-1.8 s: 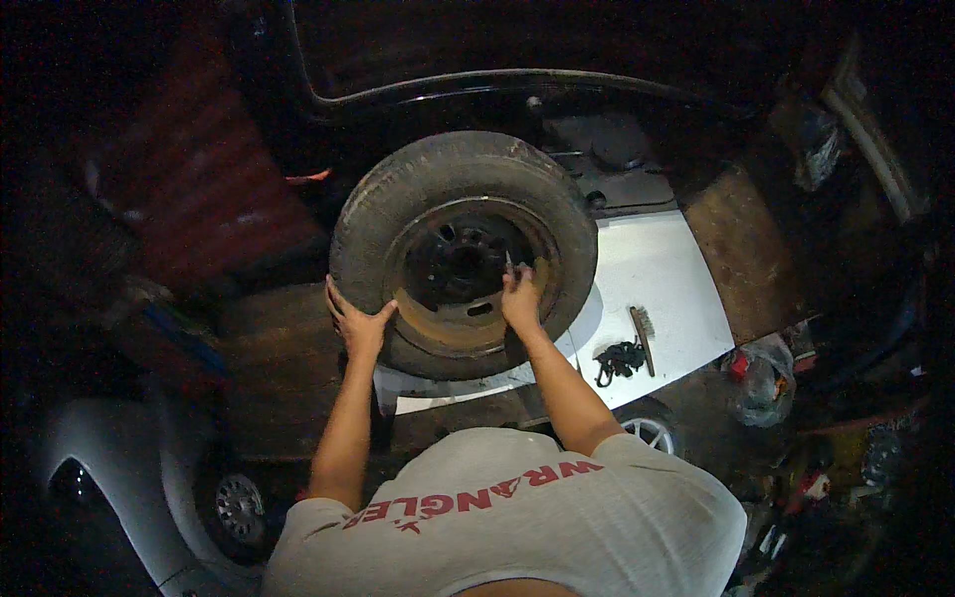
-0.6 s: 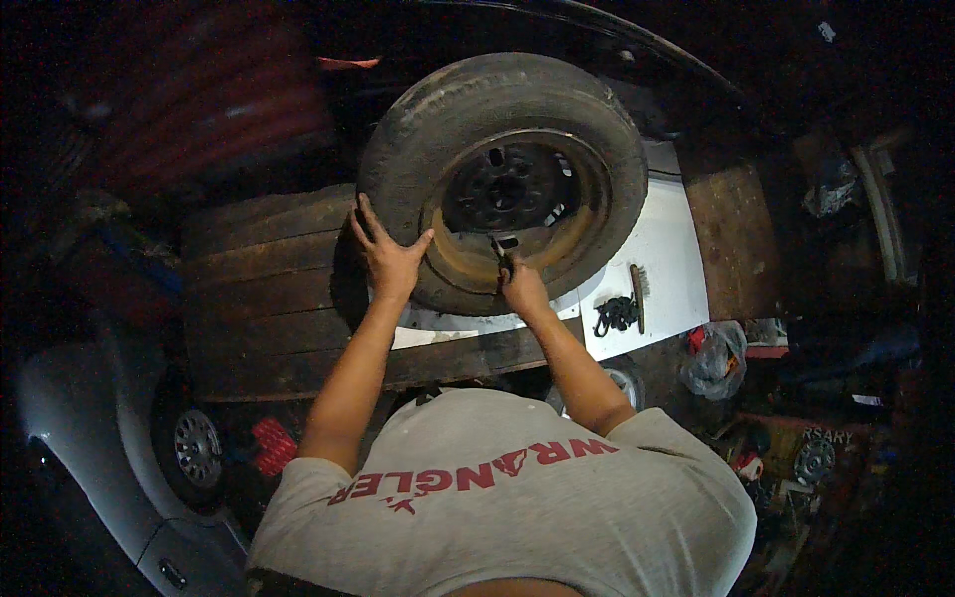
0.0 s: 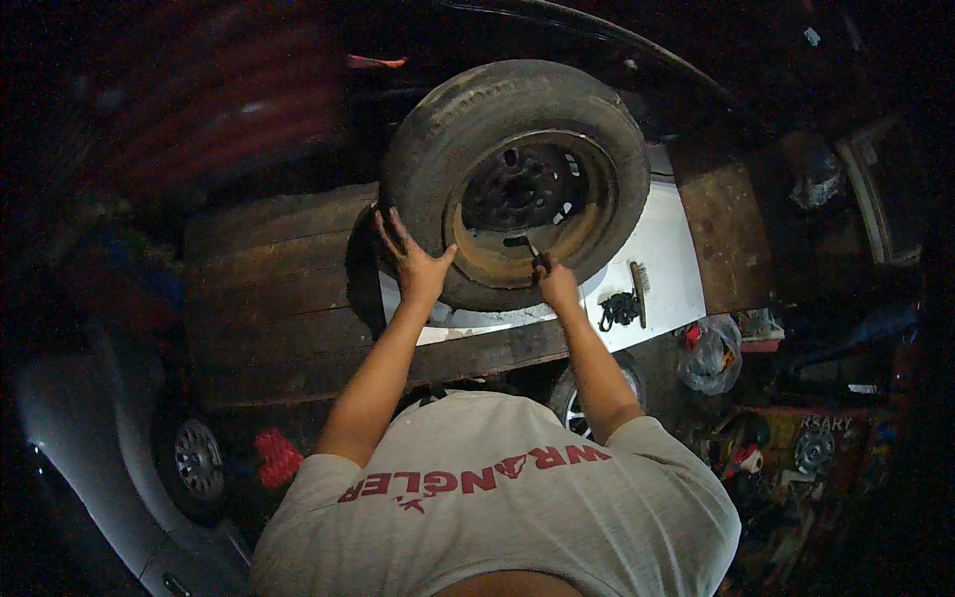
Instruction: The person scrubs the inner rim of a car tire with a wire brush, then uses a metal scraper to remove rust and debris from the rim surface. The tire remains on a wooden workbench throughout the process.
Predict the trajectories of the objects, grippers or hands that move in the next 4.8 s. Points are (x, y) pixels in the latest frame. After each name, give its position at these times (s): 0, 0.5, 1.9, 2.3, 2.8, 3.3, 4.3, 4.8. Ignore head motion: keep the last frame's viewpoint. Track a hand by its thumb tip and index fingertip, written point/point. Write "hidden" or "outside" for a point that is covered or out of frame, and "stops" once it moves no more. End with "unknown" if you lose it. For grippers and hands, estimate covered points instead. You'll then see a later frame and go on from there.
small hand wire brush: (537, 257) (563, 254) (535, 273) (552, 271) (539, 273) (496, 259) (472, 226) (474, 216)
left hand: (453, 248)/(388, 209) (452, 249)/(385, 208) (433, 257)/(360, 242) (430, 259)/(357, 244) (433, 258)/(360, 243) (437, 260)/(362, 246) (438, 259)/(366, 245) (427, 199)/(369, 150)
right hand: (537, 268)/(541, 264) (566, 270)/(571, 257) (546, 285)/(548, 266) (562, 282)/(561, 267) (547, 285)/(547, 275) (506, 269)/(506, 262) (476, 237)/(473, 218) (475, 224)/(477, 211)

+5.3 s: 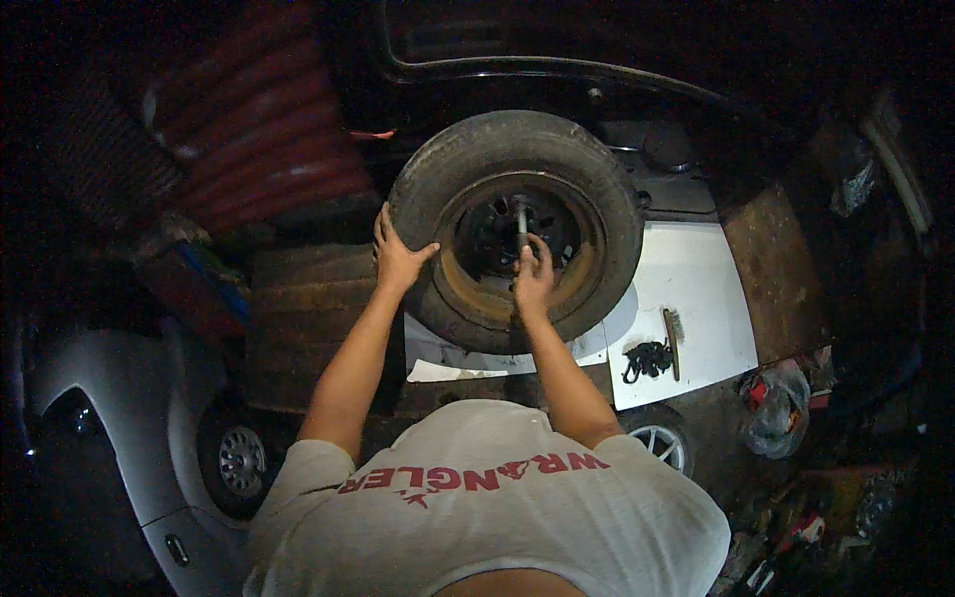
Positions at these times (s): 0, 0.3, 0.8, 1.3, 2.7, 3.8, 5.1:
small hand wire brush: (522, 231) (544, 225) (497, 231) (471, 250) (480, 304) (479, 268) (582, 253)
left hand: (436, 245)/(383, 203) (436, 246)/(382, 204) (423, 243)/(385, 207) (401, 238)/(382, 214) (404, 240)/(385, 217) (404, 251)/(385, 231) (440, 241)/(390, 207)
right hand: (522, 248)/(527, 236) (533, 236)/(545, 226) (492, 236)/(506, 223) (468, 266)/(478, 245) (489, 312)/(477, 289) (494, 281)/(486, 262) (577, 264)/(588, 253)

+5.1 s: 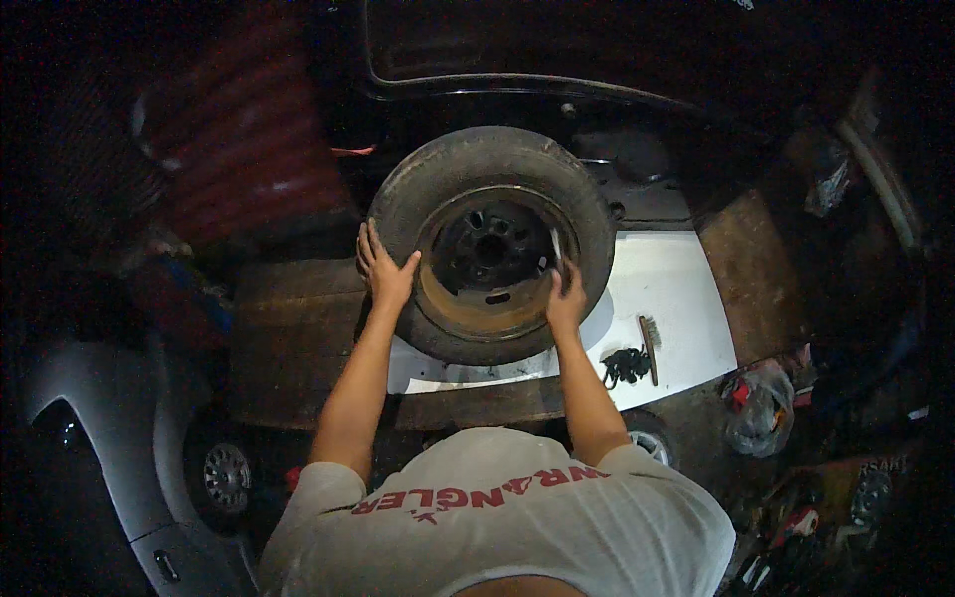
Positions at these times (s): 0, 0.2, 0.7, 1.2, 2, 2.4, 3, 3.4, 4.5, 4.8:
small hand wire brush: (560, 260) (563, 292) (567, 304) (551, 326) (545, 310) (558, 303) (560, 243) (548, 240) (490, 229) (502, 236)
left hand: (421, 249)/(372, 216) (419, 249)/(372, 214) (416, 281)/(361, 254) (416, 285)/(361, 262) (419, 300)/(364, 274) (422, 302)/(366, 275) (415, 292)/(363, 256) (413, 251)/(362, 201) (399, 254)/(376, 208) (395, 254)/(377, 209)
right hand: (555, 271)/(565, 260) (557, 300)/(566, 289) (570, 312)/(576, 301) (560, 334)/(563, 321) (543, 331)/(544, 313) (553, 325)/(552, 303) (562, 262)/(570, 244) (541, 252)/(550, 239) (477, 245)/(494, 230) (482, 257)/(497, 240)

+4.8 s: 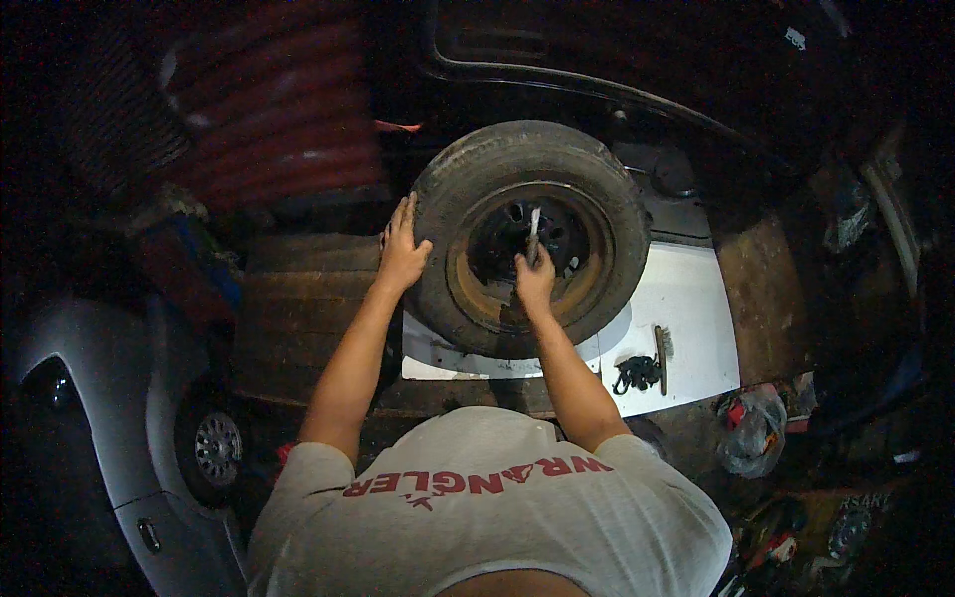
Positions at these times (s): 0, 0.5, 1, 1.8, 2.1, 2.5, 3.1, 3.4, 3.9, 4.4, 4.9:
small hand wire brush: (533, 236) (534, 233) (528, 238) (480, 287) (514, 234) (501, 277) (490, 281) (511, 322) (522, 322) stops
left hand: (424, 243)/(410, 194) (403, 244)/(401, 208) (410, 257)/(399, 215) unknown
right hand: (511, 254)/(527, 239) (514, 257)/(527, 241) (514, 267)/(523, 251) (495, 304)/(497, 288) (508, 267)/(514, 254) (513, 297)/(515, 280) (506, 305)/(505, 291) (526, 323)/(524, 319) (540, 329)/(535, 325) stops

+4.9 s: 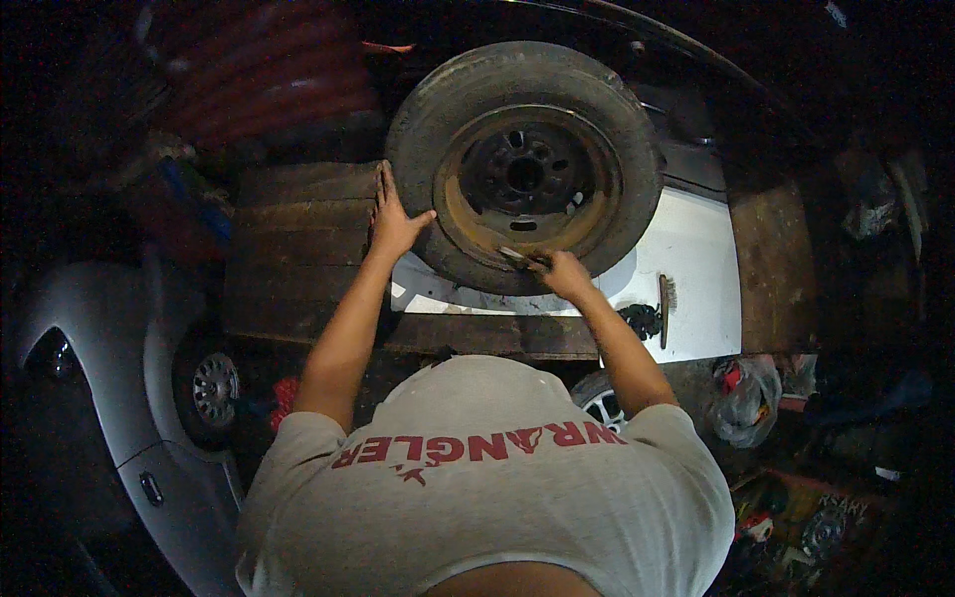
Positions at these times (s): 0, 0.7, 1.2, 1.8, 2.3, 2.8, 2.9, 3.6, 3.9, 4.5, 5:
small hand wire brush: (524, 260) (504, 253) (478, 183) (544, 155) (485, 223) (493, 249) (481, 240) (536, 272) (498, 257) (534, 277) (545, 277)
left hand: (433, 213)/(384, 162) (430, 212)/(384, 160) (424, 209)/(385, 158) (419, 213)/(385, 161) (415, 212)/(388, 162) (436, 210)/(389, 162) (443, 210)/(388, 162) (454, 211)/(389, 167) stops
right hand: (534, 265)/(536, 255) (507, 258)/(515, 247) (481, 198)/(485, 190) (532, 170)/(541, 158) (489, 240)/(492, 225) (500, 261)/(504, 250) (490, 253)/(495, 243) (535, 280)/(542, 270) (507, 273)/(514, 264) (530, 284)/(539, 279) (542, 284)/(549, 275)

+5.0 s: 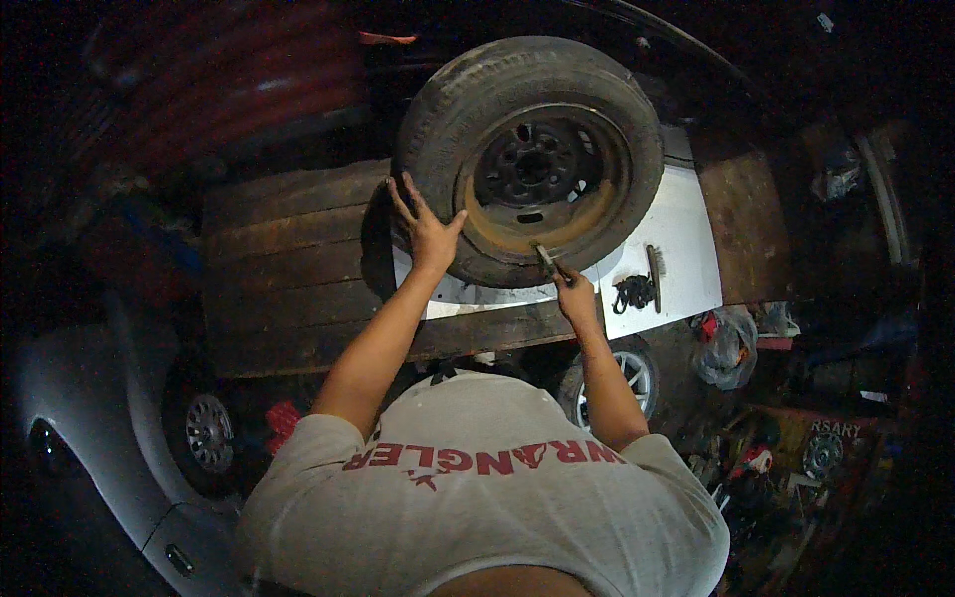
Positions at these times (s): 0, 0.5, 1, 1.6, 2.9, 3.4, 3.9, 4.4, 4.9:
small hand wire brush: (551, 264) (545, 266) (549, 242) (503, 240) (538, 244) (546, 243) (541, 244) (487, 197) (486, 184)
left hand: (466, 215)/(401, 174) (464, 213)/(400, 174) (461, 212)/(394, 173) (456, 208)/(385, 180) (450, 211)/(382, 183) (455, 208)/(384, 182) (460, 210)/(386, 182) (431, 216)/(390, 180) (426, 216)/(387, 178)
right hand: (550, 272)/(553, 262) (545, 278)/(549, 268) (550, 254)/(552, 247) (513, 252)/(514, 247) (543, 253)/(546, 250) (552, 247)/(553, 244) (542, 253)/(543, 249) (494, 225)/(489, 201) (496, 214)/(491, 193)

